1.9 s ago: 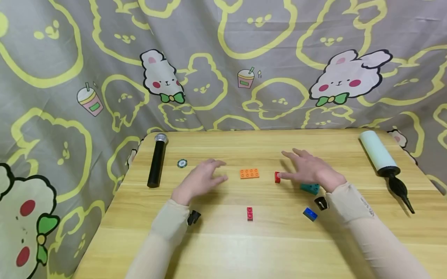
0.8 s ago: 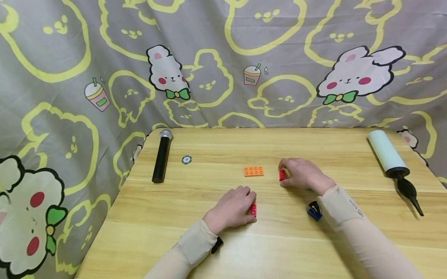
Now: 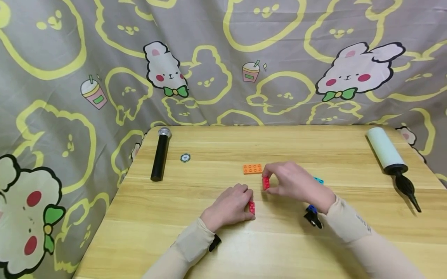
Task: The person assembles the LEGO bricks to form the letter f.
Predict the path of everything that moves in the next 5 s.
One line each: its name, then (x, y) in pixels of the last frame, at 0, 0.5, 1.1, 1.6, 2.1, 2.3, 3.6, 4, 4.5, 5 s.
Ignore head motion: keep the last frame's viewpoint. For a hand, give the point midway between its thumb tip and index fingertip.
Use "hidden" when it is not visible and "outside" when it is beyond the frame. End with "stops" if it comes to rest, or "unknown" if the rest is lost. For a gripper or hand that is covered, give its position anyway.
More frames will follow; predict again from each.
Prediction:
red LEGO brick: (266, 183) (254, 203) (251, 205) stops
flat orange LEGO plate: (253, 168) (253, 168) (253, 168) (253, 168) (253, 168) (253, 168) (253, 168) (253, 169) (253, 167) (263, 179)
right hand: (267, 188) (254, 207) (250, 209) (249, 210) (249, 212) (249, 212) (259, 172) (255, 171) (256, 171) (268, 182)

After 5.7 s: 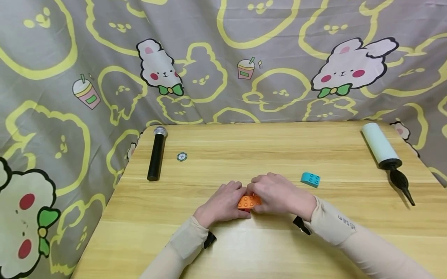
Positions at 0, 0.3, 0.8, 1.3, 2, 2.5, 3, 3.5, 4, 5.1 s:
dark blue LEGO brick: (310, 206) (310, 206) (310, 206) (310, 206) (310, 206) (310, 206) (309, 206) (298, 197) (273, 189) (249, 199)
right hand: (253, 205) (253, 205) (249, 204) (251, 205) (257, 190) (302, 192) (309, 209) (300, 202) (273, 193) (247, 202)

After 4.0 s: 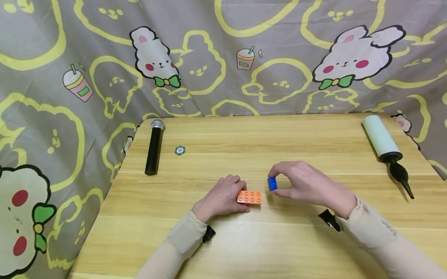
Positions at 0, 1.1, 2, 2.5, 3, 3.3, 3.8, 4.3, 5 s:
dark blue LEGO brick: (272, 184) (248, 194) stops
right hand: (272, 187) (247, 197) (243, 196) (244, 199) (245, 199) (260, 184) (305, 167) (307, 169) (303, 167)

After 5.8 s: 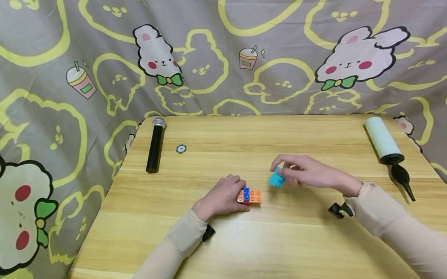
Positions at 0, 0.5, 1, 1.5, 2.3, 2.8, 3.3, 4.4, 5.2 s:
curved teal LEGO brick: (278, 178) (252, 192) (253, 192) (253, 190) (252, 191) (251, 191) (251, 190) (251, 191) (246, 183)
right hand: (277, 171) (252, 184) (256, 185) (257, 189) (258, 189) (255, 194) (257, 193) (249, 191) (247, 195)

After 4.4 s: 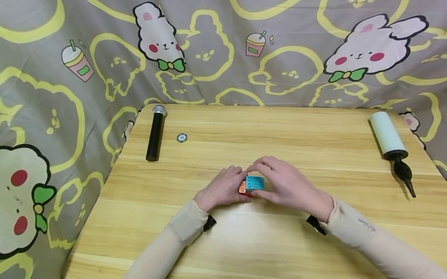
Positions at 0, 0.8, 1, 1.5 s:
red LEGO brick: hidden (248, 196) (250, 196) (256, 191)
red LEGO brick: hidden (247, 193) (250, 191) (255, 185)
flat orange LEGO plate: (247, 189) (249, 187) (250, 185) (257, 179)
dark blue LEGO brick: hidden (246, 184) (248, 181) (255, 173)
curved teal LEGO brick: (255, 183) (249, 176) (250, 172) (258, 166)

